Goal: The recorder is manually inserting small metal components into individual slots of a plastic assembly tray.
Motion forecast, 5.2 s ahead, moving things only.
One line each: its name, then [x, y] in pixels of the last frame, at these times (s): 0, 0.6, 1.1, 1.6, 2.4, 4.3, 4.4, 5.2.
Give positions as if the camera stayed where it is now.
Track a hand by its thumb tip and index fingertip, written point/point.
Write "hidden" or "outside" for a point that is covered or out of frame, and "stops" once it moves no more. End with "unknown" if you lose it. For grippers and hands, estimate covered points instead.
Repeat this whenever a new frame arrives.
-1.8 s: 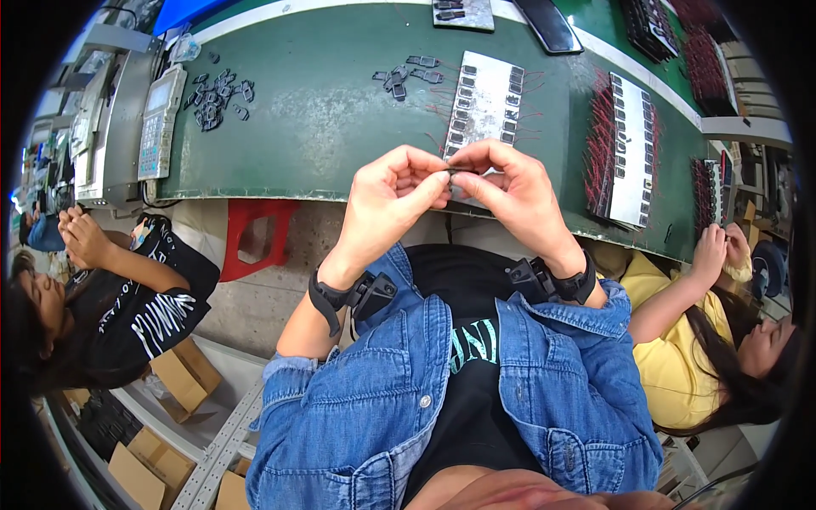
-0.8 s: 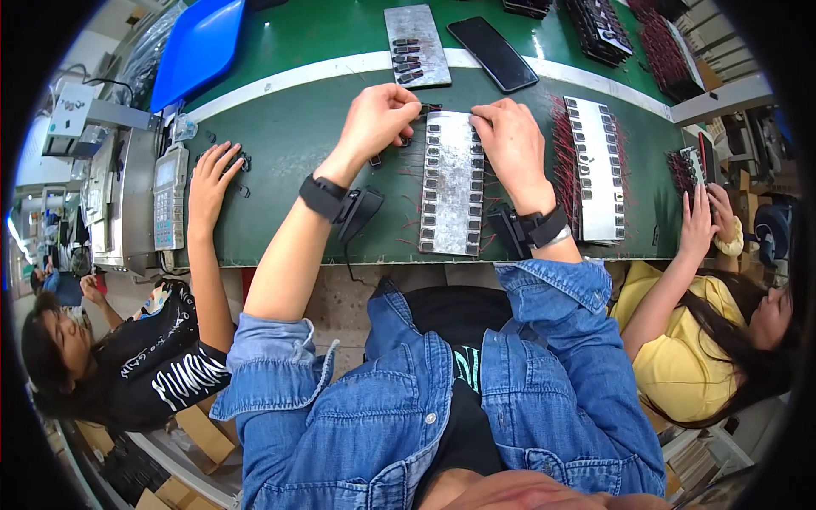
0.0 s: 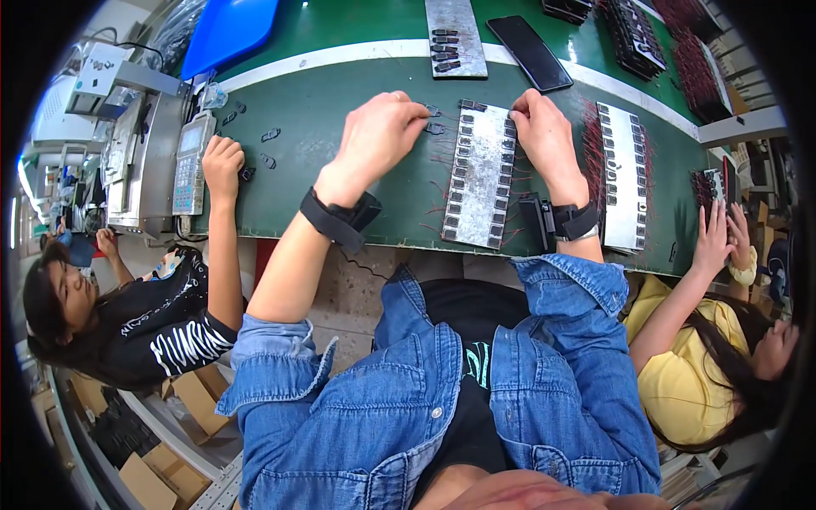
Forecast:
black plastic housing: hidden [433, 128] [455, 175] [456, 187] [467, 194] [465, 205] [465, 200] [505, 105]
small metal component with red wires: [513, 115] [497, 181] [467, 179] [459, 187] [469, 194] hidden hidden hidden
left hand: [417, 118]/[420, 113] [428, 144]/[431, 118] [445, 172]/[448, 161] [444, 186]/[449, 180] [455, 194]/[462, 188] [458, 213]/[459, 202] [458, 208]/[458, 197] [492, 96]/[487, 91]
right hand: [515, 110]/[519, 104] [501, 184]/[495, 172] [474, 188]/[472, 173] [472, 190]/[472, 181] [479, 197]/[475, 185] [477, 218]/[475, 203] [478, 214]/[474, 197] [521, 129]/[530, 120]

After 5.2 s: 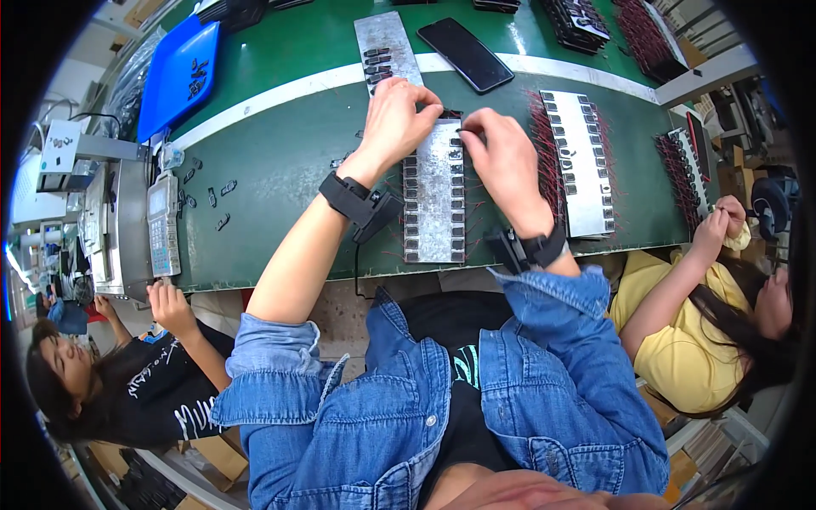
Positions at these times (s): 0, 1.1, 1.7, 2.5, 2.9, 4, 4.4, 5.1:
black plastic housing: hidden hidden [430, 237] [418, 222] [419, 225] [411, 202] [417, 189] [410, 132]
small metal component with red wires: [460, 133] [475, 203] [449, 210] [427, 219] [424, 223] hidden hidden hidden
left hand: [434, 108]/[429, 103] [378, 139]/[383, 128] [413, 242]/[416, 232] [415, 238]/[416, 210] [415, 236]/[415, 212] [395, 209]/[397, 199] [410, 198]/[409, 185] [393, 139]/[393, 131]
right hand: [468, 136]/[475, 126] [478, 204]/[484, 198] [457, 209]/[449, 206] [437, 227]/[435, 213] [437, 229]/[436, 216] [456, 160]/[453, 151] [432, 187]/[424, 184] [467, 143]/[464, 126]

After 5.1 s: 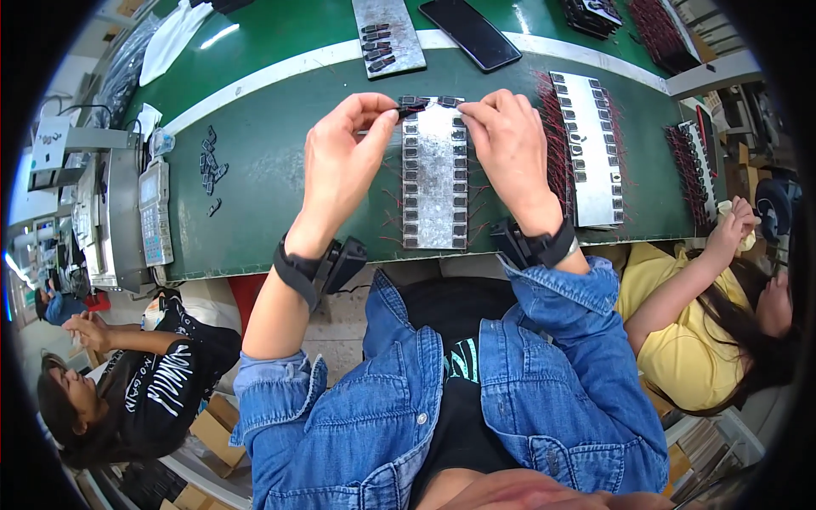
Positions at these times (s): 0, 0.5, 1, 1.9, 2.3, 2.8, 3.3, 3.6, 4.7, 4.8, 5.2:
black plastic housing: [409, 111] [437, 112] [451, 116] stops
black plastic housing: hidden hidden hidden [415, 192] [427, 183] [426, 189] [428, 197] [430, 208] [419, 182] [384, 141] [425, 108]
small metal component with red wires: hidden [465, 119] [493, 176] [424, 193] [436, 181] [430, 188] [433, 197] hidden hidden hidden hidden
left hand: [391, 118]/[390, 110] [422, 109]/[421, 104] [430, 103]/[425, 99] [410, 195]/[410, 185] [419, 198]/[421, 175] [418, 201]/[420, 175] [423, 209]/[426, 184] [423, 215]/[427, 194] [392, 183]/[397, 174] [374, 153]/[379, 146] [411, 111]/[411, 104]
right hand: [470, 123]/[467, 105] [477, 124]/[480, 113] [497, 186]/[503, 171] [443, 193]/[435, 180] [450, 182]/[446, 167] [445, 189]/[442, 183] [441, 191]/[437, 180] [437, 205]/[438, 192] [448, 191]/[444, 175] [464, 155]/[462, 139] [468, 139]/[470, 128]

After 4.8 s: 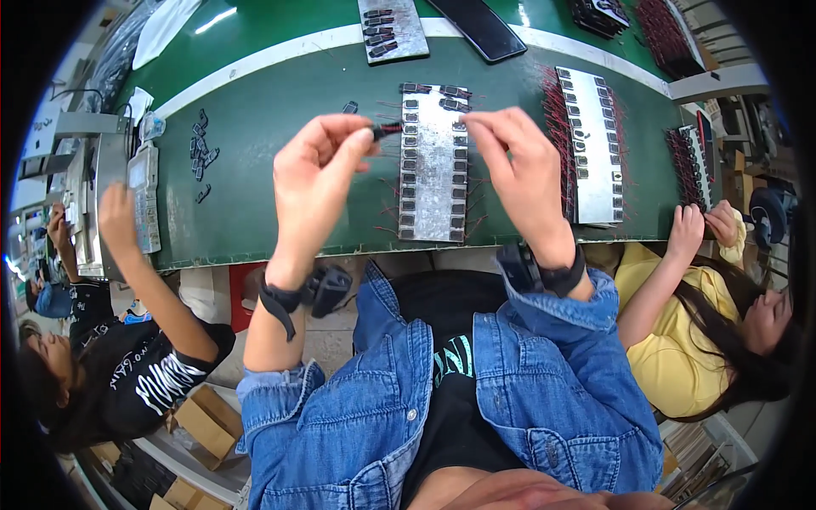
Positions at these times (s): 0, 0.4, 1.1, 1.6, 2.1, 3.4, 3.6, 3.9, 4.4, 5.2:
black plastic housing: [388, 129] [429, 95] [458, 117] stops
black plastic housing: [351, 108] hidden hidden [354, 111] [425, 161] [441, 183] [444, 186] [443, 188] [443, 190] [448, 175]
small metal component with red wires: hidden [461, 127] [494, 174] [477, 187] [432, 189] [443, 185] [446, 188] [444, 191] [444, 193] hidden
left hand: [375, 140]/[380, 133] [414, 98]/[414, 90] [382, 94]/[378, 91] [357, 117]/[350, 107] [414, 160]/[432, 144] [427, 186]/[433, 172] [429, 189]/[432, 176] [428, 190]/[432, 178] [432, 191]/[434, 181] [436, 176]/[437, 166]
right hand: [467, 145]/[465, 130] [470, 129]/[473, 118] [499, 182]/[502, 168] [485, 195]/[484, 175] [440, 199]/[433, 182] [454, 189]/[452, 179] [455, 189]/[454, 180] [454, 194]/[453, 185] [455, 195]/[456, 189] [463, 188]/[459, 173]

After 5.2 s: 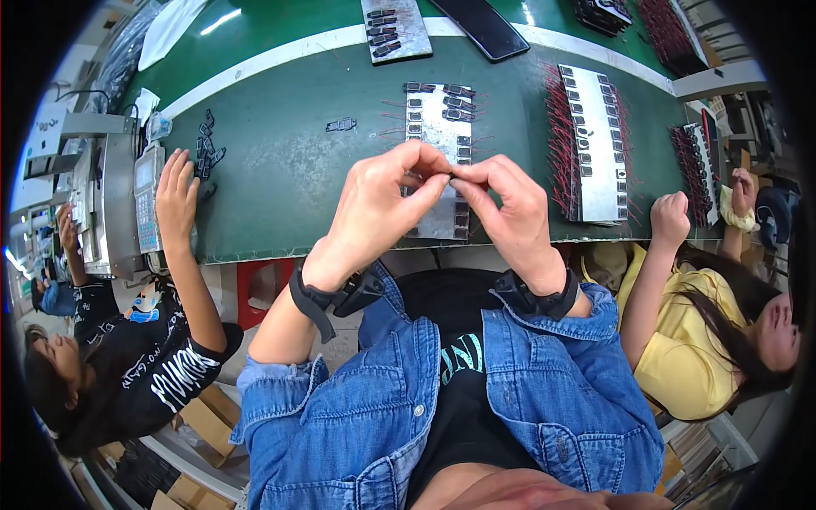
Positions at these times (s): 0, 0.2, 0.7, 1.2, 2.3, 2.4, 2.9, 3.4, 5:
black plastic housing: [450, 176] [440, 126] [453, 126] stops
handful of black plastic housings: [207, 150] [207, 150] [207, 150] [207, 150] [217, 148] [216, 144] [241, 89] [640, 144] [637, 149]
left hand: [437, 175]/[439, 166] [431, 135]/[429, 125] [440, 128]/[438, 122] [252, 171]/[194, 159] [239, 121]/[226, 136] [237, 118]/[224, 135] [260, 44]/[252, 80] [674, 127]/[646, 133] [299, 137]/[269, 104]
right hand: [465, 187]/[460, 172] [490, 161]/[485, 147] [485, 175]/[477, 163] [505, 190]/[496, 181] [502, 199]/[495, 189] [502, 198]/[495, 189] [497, 205]/[491, 194] [475, 208]/[475, 195] [519, 156]/[509, 142]

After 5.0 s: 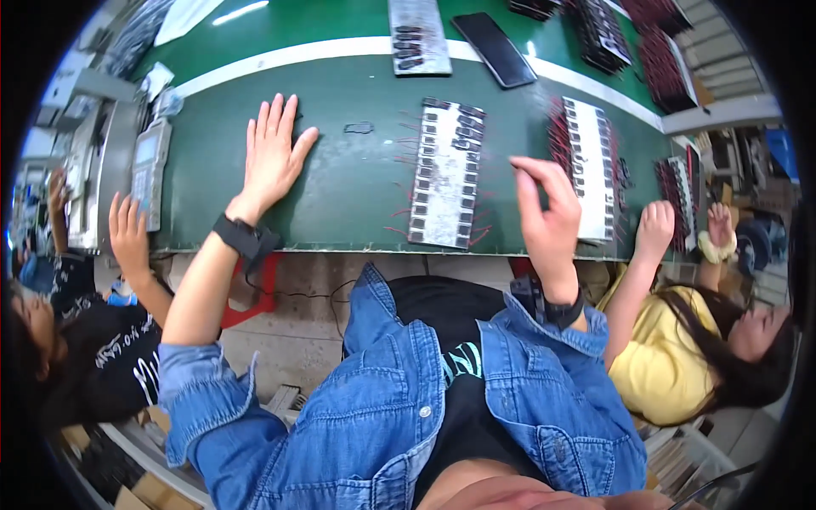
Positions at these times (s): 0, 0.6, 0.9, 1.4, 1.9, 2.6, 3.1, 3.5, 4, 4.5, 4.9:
black plastic housing: [358, 127] [358, 127] [368, 127] [363, 124] [438, 161] [445, 177] [447, 173] [456, 178] stops
small metal component with red wires: hidden hidden hidden [475, 164] [444, 164] [447, 177] [447, 173] [456, 178] stops
left hand: [312, 133]/[287, 96] [328, 136]/[328, 124] [354, 132]/[357, 124] [363, 132]/[369, 119] [423, 157]/[432, 148] [431, 173]/[440, 165] [433, 171]/[444, 164] [442, 174]/[452, 166] [442, 171]/[442, 159] [449, 179]/[454, 153] [440, 179]/[440, 151]
right hand: [522, 174]/[514, 162] [483, 164]/[481, 155] [489, 165]/[487, 157] [486, 165]/[485, 155] [453, 174]/[452, 161] [455, 179]/[454, 171] [460, 183]/[458, 169] [465, 183]/[463, 158] [470, 180]/[462, 162] [469, 174]/[458, 168] [471, 181]/[463, 179]

